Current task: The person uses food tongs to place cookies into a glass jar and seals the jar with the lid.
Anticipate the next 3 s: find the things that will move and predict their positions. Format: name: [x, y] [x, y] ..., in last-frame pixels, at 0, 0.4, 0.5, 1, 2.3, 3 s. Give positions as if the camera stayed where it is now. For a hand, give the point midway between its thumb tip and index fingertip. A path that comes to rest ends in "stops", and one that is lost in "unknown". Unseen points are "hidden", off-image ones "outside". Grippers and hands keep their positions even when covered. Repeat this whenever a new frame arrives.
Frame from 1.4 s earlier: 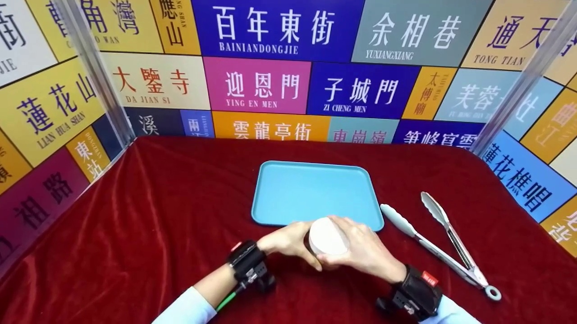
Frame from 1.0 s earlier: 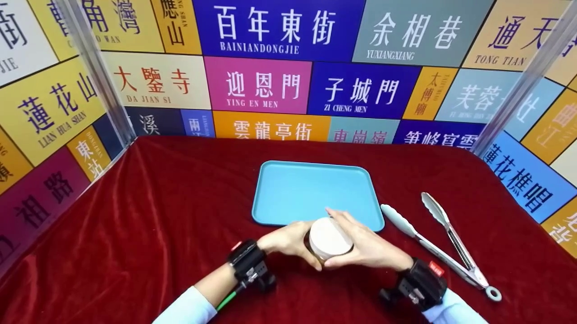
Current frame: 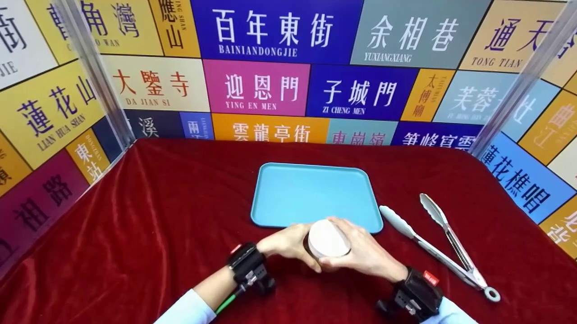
white round jar lid: [329, 238] [329, 238] [329, 239] [329, 239] [299, 220] hidden
glass cookie jar: [313, 249] [313, 250] [313, 250] [313, 249] [288, 235] hidden
right hand: [328, 235] [328, 235] [327, 236] [328, 235] [303, 219] unknown

